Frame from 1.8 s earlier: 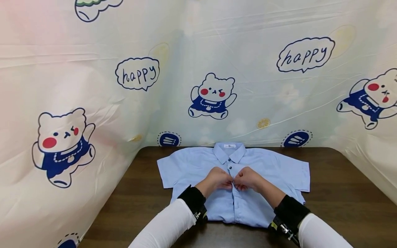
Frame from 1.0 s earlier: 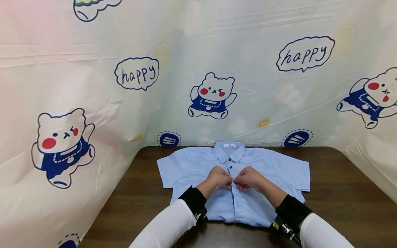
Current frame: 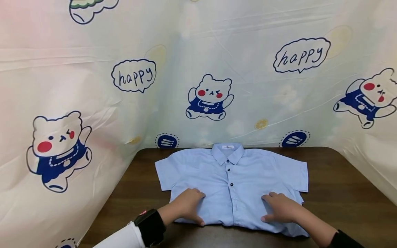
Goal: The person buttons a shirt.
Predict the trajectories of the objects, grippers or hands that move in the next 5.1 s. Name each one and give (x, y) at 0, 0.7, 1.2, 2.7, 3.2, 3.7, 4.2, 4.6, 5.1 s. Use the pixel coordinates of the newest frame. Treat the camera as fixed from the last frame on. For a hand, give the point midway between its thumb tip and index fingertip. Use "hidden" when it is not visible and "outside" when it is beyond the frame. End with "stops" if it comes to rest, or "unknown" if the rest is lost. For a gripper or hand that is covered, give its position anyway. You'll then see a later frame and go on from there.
left hand: (200, 211) (200, 201) (221, 196) (228, 200) (229, 198) (225, 202) (225, 200) (219, 201) (182, 215)
right hand: (256, 210) (248, 195) (229, 199) (229, 198) (229, 203) (229, 202) (230, 202) (237, 201) (277, 222)

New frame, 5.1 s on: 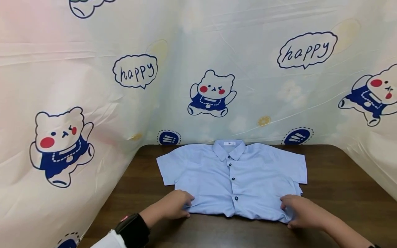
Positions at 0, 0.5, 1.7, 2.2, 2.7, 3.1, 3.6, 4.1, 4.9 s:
light blue short-sleeved shirt: (233, 182) (234, 182) (235, 197) stops
left hand: (184, 211) (175, 205) (183, 168) (205, 157) (220, 164) (220, 167) (220, 169) unknown
right hand: (279, 220) (286, 213) (269, 170) (244, 159) (228, 167) (232, 166) (230, 167) stops

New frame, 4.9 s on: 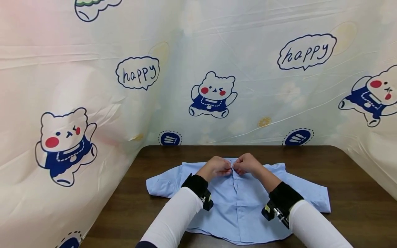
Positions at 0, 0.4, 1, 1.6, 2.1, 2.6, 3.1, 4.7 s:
left hand: (226, 166) (227, 166) (226, 166) (224, 191) (230, 190) stops
right hand: (228, 168) (228, 168) (230, 168) (232, 191) (236, 188) (234, 189) (232, 186) (230, 189)

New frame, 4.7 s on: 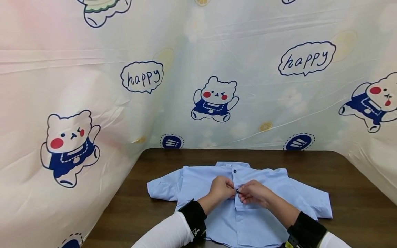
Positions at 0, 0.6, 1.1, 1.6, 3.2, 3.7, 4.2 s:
light blue short-sleeved shirt: (237, 203) (237, 202) (235, 187) (234, 186) (234, 192) (233, 200) (234, 200)
left hand: (230, 192) (192, 197) (191, 183) (186, 156) (168, 195) (168, 230) unknown

